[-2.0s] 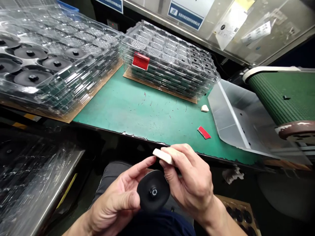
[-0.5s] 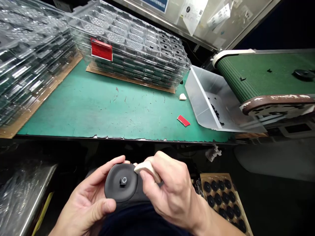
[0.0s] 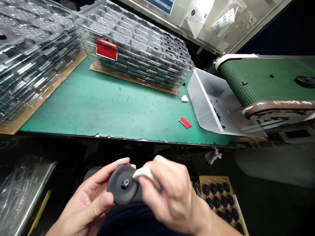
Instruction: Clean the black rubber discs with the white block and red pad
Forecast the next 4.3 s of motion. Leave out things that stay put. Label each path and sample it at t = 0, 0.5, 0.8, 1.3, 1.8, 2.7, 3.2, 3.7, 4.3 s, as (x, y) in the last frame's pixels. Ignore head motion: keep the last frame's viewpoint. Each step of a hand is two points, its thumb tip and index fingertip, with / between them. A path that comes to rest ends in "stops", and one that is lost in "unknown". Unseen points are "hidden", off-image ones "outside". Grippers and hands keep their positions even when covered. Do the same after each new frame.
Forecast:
black rubber disc: (124, 184) (123, 184) (123, 193) (117, 220) (119, 183) (132, 171) (151, 178) (150, 180) (136, 183)
white cleaning block: (146, 176) (142, 186) (141, 181) (123, 200) (125, 181) (156, 110) stops
left hand: (116, 185)/(122, 162) (115, 179)/(122, 161) (113, 179)/(128, 169) (124, 187)/(125, 208) (121, 194)/(113, 170) unknown
right hand: (142, 185)/(142, 197) (142, 188)/(141, 195) (141, 182)/(142, 190) (126, 204)/(124, 198) (124, 189)/(120, 198) (140, 161)/(142, 178) (149, 173)/(161, 184) (186, 121)/(188, 118) (185, 126)/(188, 122)

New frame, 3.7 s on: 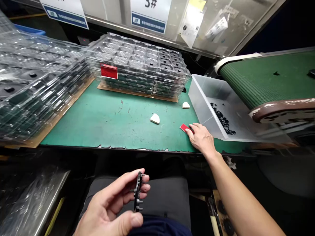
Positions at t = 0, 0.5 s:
black rubber disc: (138, 192) (121, 194)
left hand: (143, 208)/(140, 172) (120, 212)/(132, 172)

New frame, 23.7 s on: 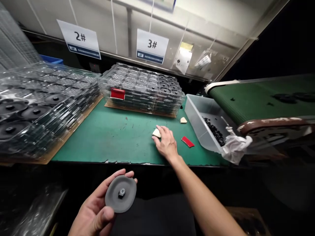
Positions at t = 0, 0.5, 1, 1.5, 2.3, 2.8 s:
black rubber disc: (121, 193) (117, 198) (132, 202) (126, 204) (124, 210) (122, 212)
white cleaning block: (157, 133) (142, 180) (144, 221) (144, 208) (138, 201) (135, 195)
left hand: (108, 205)/(119, 174) (117, 206)/(115, 179) (130, 203)/(130, 180) (116, 188)/(129, 182) (117, 194)/(132, 189) (113, 197)/(127, 190)
right hand: (152, 137)/(154, 132) (145, 175)/(139, 172) (148, 210)/(142, 215) (145, 207)/(141, 212) (138, 210)/(130, 206) (136, 205)/(128, 203)

